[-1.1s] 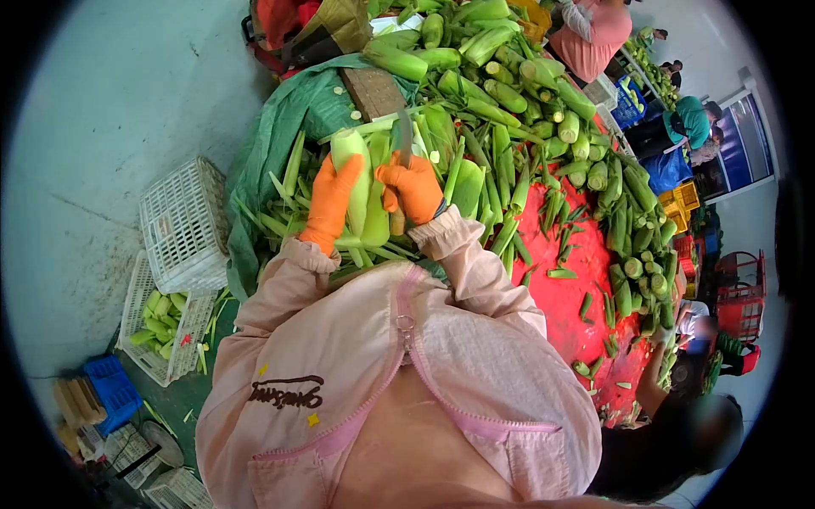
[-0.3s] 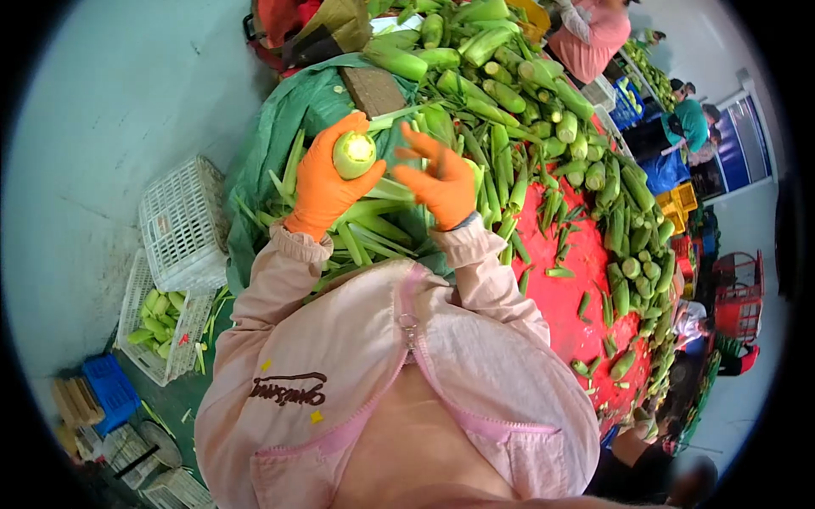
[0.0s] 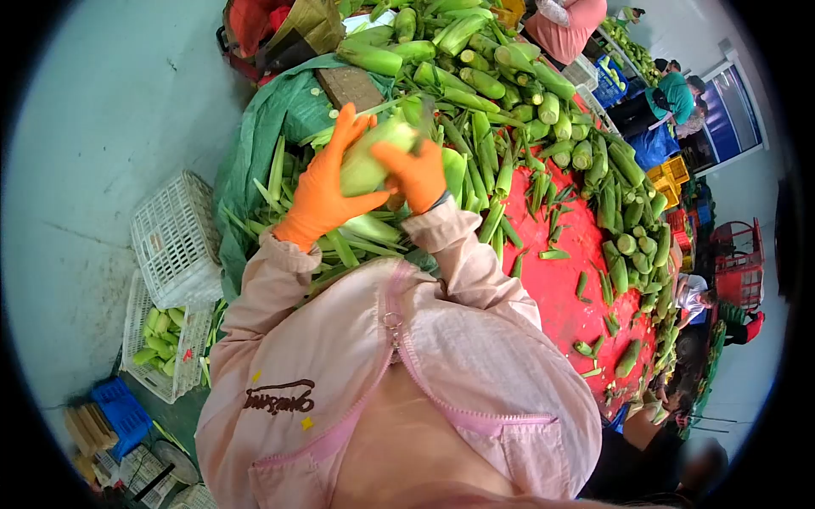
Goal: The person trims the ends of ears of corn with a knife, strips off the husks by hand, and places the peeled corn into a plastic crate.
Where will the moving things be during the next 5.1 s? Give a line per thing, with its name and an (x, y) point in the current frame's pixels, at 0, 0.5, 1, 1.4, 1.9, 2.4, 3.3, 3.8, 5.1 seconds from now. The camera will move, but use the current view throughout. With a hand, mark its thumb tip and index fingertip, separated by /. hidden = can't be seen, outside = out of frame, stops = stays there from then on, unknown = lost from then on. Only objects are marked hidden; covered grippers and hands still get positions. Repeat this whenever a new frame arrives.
pale green ear of corn: (377, 155) (437, 165) (524, 212) (527, 257) (553, 303) (546, 306) (525, 332) (527, 396) hidden
small knife with wooden handle: (422, 140) (496, 128) (583, 211) (584, 255) (579, 335) (559, 329) (521, 388) (506, 408) (532, 414)
left hand: (378, 189)/(350, 107) (375, 217)/(387, 216) (351, 216)/(356, 170) (510, 274)/(514, 263) (524, 310)/(555, 270) (531, 326)/(561, 275) (513, 341)/(546, 317) (500, 324)/(520, 313) (486, 302)/(501, 289)
right hand: (377, 149)/(379, 122) (502, 122)/(438, 112) (587, 215)/(554, 170) (576, 255)/(560, 212) (585, 329)/(576, 288) (544, 315)/(562, 289) (521, 332)/(539, 323) (534, 412)/(532, 412) (545, 402)/(538, 387)

